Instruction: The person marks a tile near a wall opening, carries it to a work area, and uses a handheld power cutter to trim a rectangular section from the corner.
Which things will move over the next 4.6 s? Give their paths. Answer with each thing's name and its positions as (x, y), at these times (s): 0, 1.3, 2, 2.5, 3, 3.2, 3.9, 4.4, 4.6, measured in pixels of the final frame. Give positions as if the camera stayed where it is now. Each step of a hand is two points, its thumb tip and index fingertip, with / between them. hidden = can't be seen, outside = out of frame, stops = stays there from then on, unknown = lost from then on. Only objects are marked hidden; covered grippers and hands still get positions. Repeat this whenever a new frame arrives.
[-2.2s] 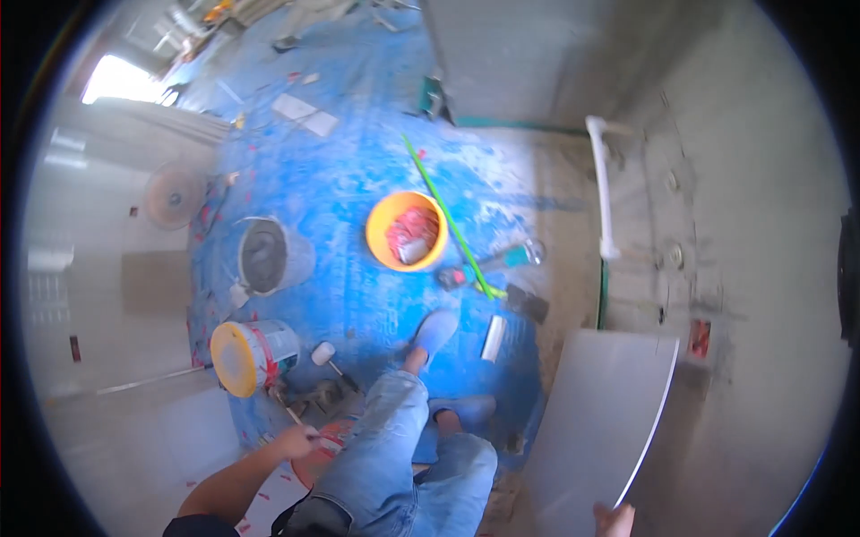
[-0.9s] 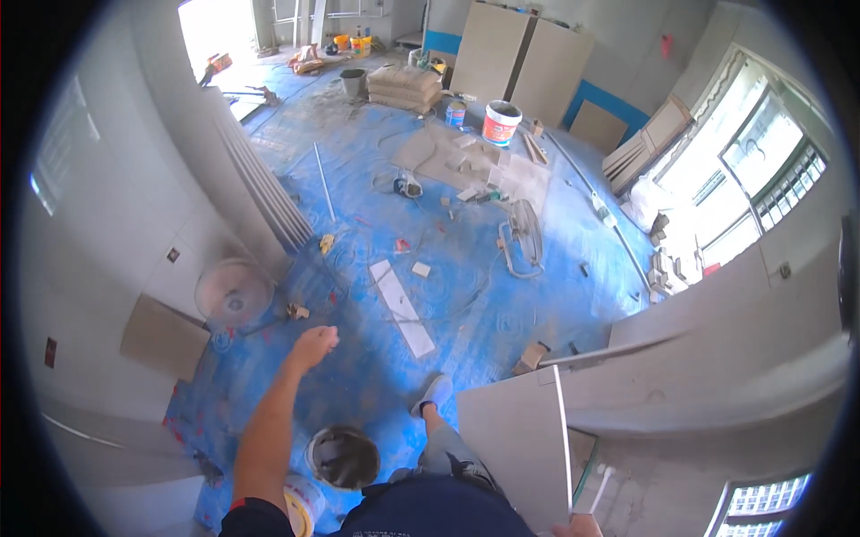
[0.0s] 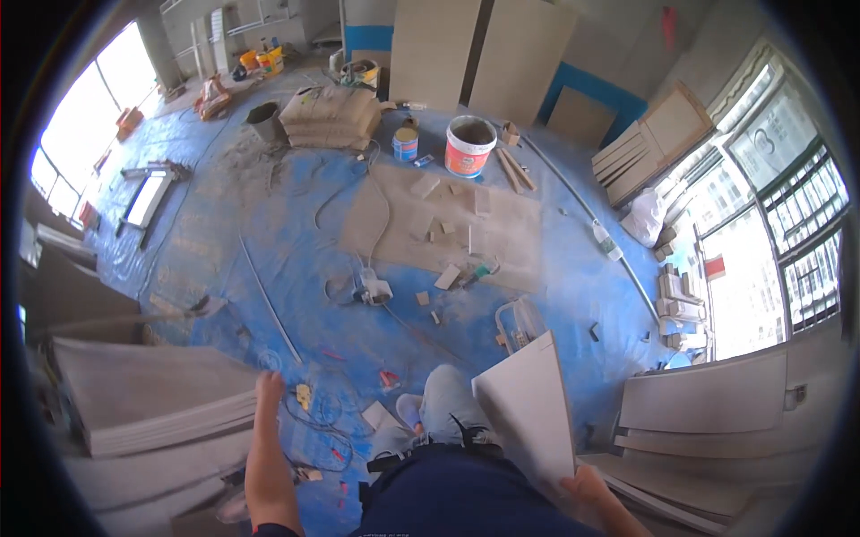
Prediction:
large beige ceramic tile: (527, 409) (555, 194) (414, 224) (428, 221) (433, 223) (435, 229) (438, 233) (452, 230) (452, 230)
green angle grinder: (477, 274) (477, 274) (477, 274) (477, 274) (477, 274) (477, 274) (477, 274) (489, 285) (472, 302)
left hand: (275, 378)/(273, 383) (460, 191)/(455, 213) (425, 166)/(412, 165) (444, 166)/(435, 167) (449, 170)/(444, 172) (447, 178)/(444, 175) (452, 183)/(450, 175) (465, 214)/(470, 202) (465, 211)/(470, 200)
right hand: (557, 483)/(566, 483) (527, 95)/(531, 101) (427, 246)/(415, 249) (431, 249)/(422, 252) (430, 254)/(420, 256) (426, 253)/(415, 263) (425, 254)/(420, 263) (477, 286)/(482, 293) (462, 302)/(466, 313)

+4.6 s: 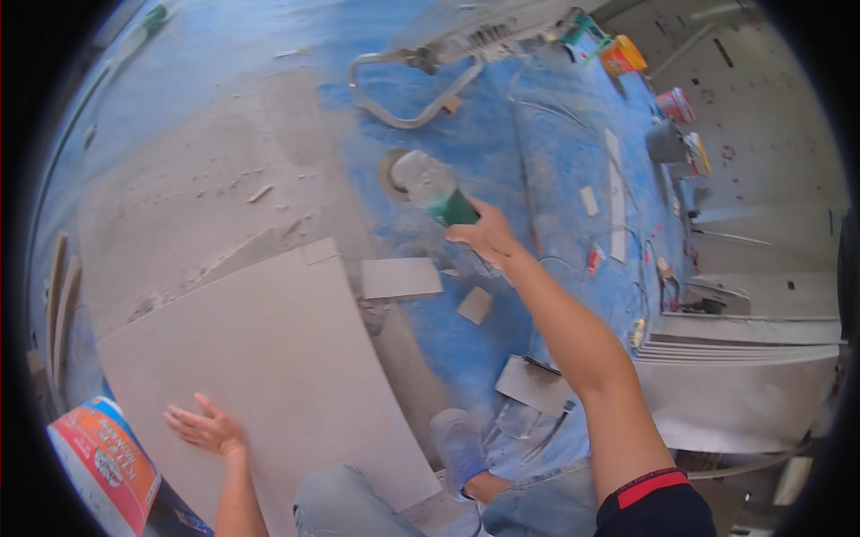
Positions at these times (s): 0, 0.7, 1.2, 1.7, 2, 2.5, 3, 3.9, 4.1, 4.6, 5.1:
green angle grinder: (450, 205) (593, 357) (586, 358) stops
handheld circular tile cutter: (532, 396) (532, 396) (534, 391) (534, 397) (468, 343) (316, 217) (315, 212) (457, 216) (482, 241) (513, 265) (511, 273)
grey power cord with plug: outside outside outside outside outside outside outside outside outside outside (482, 426)
left hand: (196, 395)/(168, 405) (179, 392)/(156, 398) (189, 396)/(165, 404) (206, 388)/(175, 399) (206, 388)/(174, 399) (205, 402)/(172, 406) (198, 404)/(169, 404) (194, 394)/(166, 397) (196, 395)/(168, 396) (187, 388)/(161, 394) (182, 368)/(156, 377)
right hand: (451, 234)/(456, 212) (583, 372)/(585, 368) (566, 391)/(557, 407) (573, 341)/(569, 337) (579, 286)/(561, 277) (398, 246)/(388, 209) (369, 242)/(360, 214) (489, 209)/(482, 217) (515, 231)/(506, 235) (545, 278)/(535, 282) (449, 478)/(452, 484)

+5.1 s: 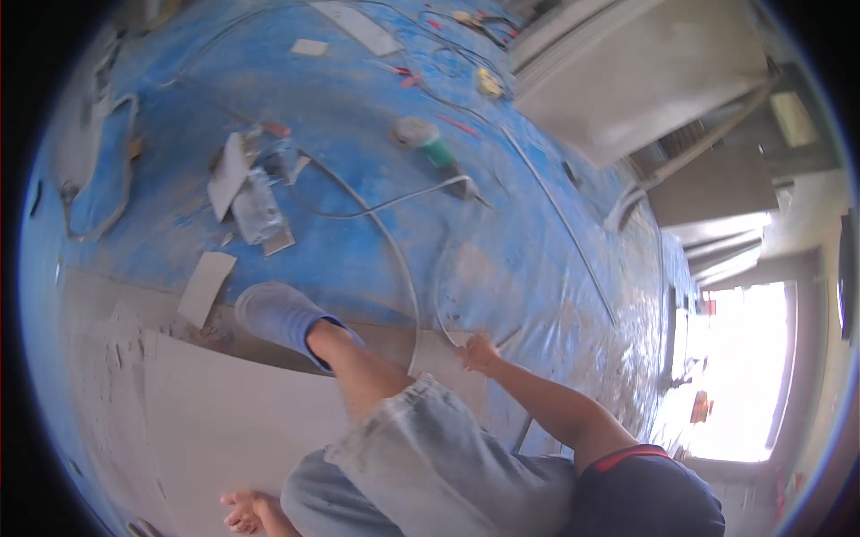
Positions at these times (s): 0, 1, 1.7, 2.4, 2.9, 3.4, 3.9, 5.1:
grey power cord with plug: (441, 289) (527, 281) (479, 293) (519, 286) (501, 254) (491, 226) (509, 241) (501, 211)
left hand: (219, 496)/(224, 519) (231, 512)/(224, 520) (236, 525)/(222, 529) (268, 524)/(239, 529) (270, 520)/(244, 524) (217, 492)/(213, 512) (178, 468)/(171, 485) (475, 92)/(484, 84)
right hand: (455, 359)/(463, 361) (583, 209)/(577, 208) (494, 406)/(500, 404) (627, 221)/(634, 219) (556, 304)/(558, 297) (574, 279)/(580, 279) (541, 233)/(547, 228) (481, 111)/(479, 120)

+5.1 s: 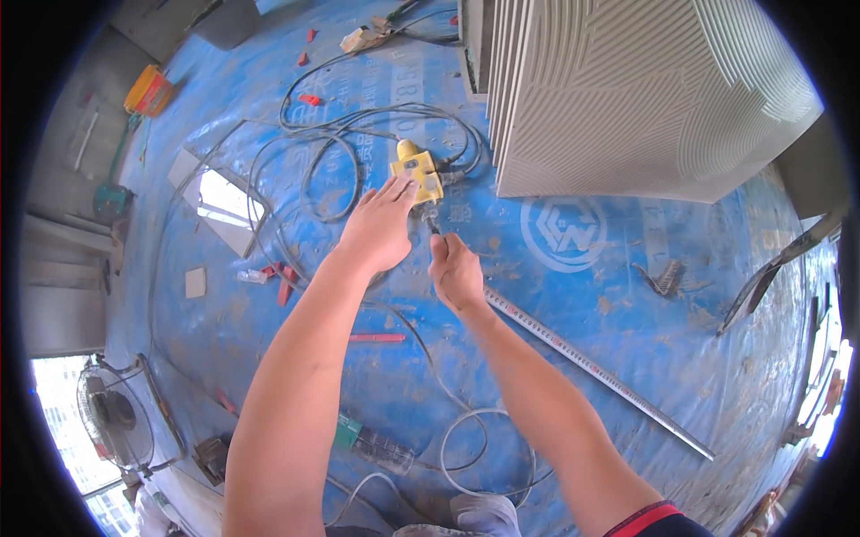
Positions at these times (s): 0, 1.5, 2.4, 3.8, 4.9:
handheld circular tile cutter: (215, 459) (215, 459) (230, 466) outside outside
grey power cord with plug: (481, 450) (340, 488) (340, 488) hidden hidden
left hand: (394, 224)/(412, 183) outside outside unknown
right hand: (436, 238)/(443, 251) (223, 397)/(237, 408) (208, 434)/(215, 430) outside/(210, 534) (216, 535)/(214, 531)

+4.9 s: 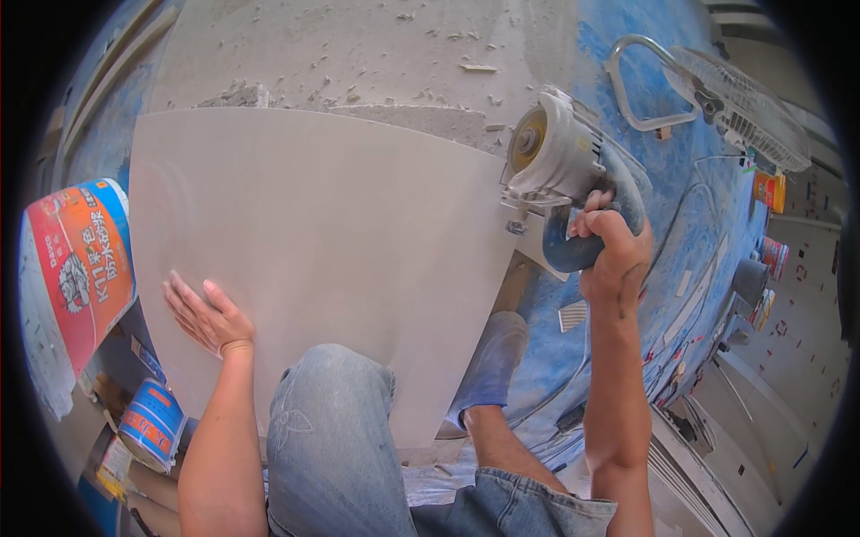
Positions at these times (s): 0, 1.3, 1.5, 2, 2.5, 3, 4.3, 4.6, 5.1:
handheld circular tile cutter: (570, 177) (565, 181) (564, 182) (563, 184) (565, 182) (632, 178) (599, 258) (620, 223) (611, 188)
right hand: (599, 212)/(600, 201) (596, 216)/(599, 204) (597, 214)/(599, 204) (596, 213)/(597, 203) (608, 215)/(609, 202) (691, 223)/(682, 197) (673, 254)/(655, 250) (686, 208)/(668, 219) (675, 183)/(660, 190)

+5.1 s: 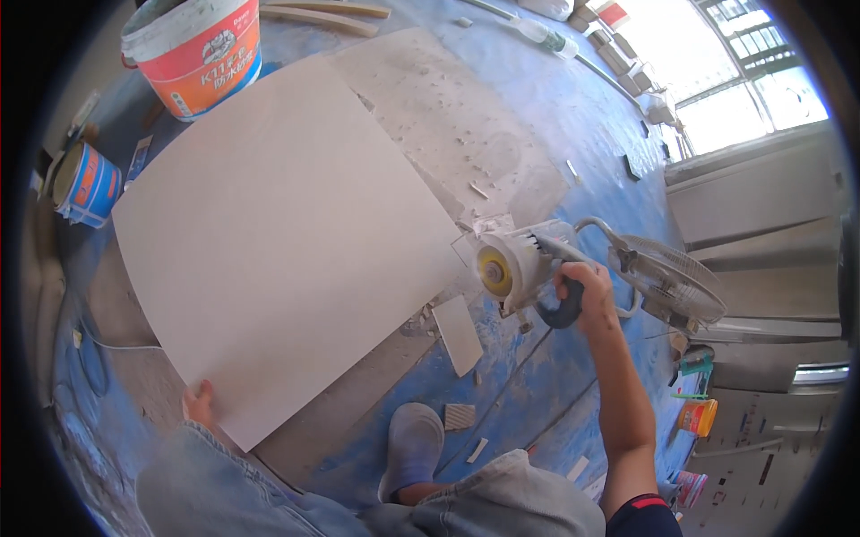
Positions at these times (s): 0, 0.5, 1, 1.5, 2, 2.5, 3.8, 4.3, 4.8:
large beige ceramic tile: (279, 248) (267, 250) (260, 266) (264, 265) (268, 273) stops
handheld circular tile cutter: (524, 273) (532, 291) (513, 309) (495, 332) (471, 334) stops
left hand: (205, 379)/(196, 383) (180, 382)/(179, 380) (150, 379)/(155, 377) (153, 385)/(161, 386) (152, 380)/(161, 385) stops
right hand: (571, 265)/(560, 276) (585, 293)/(572, 297) (566, 307)/(552, 309) (543, 344)/(533, 347) (511, 354)/(505, 351) (508, 350)/(504, 350) (505, 349)/(500, 347) stops

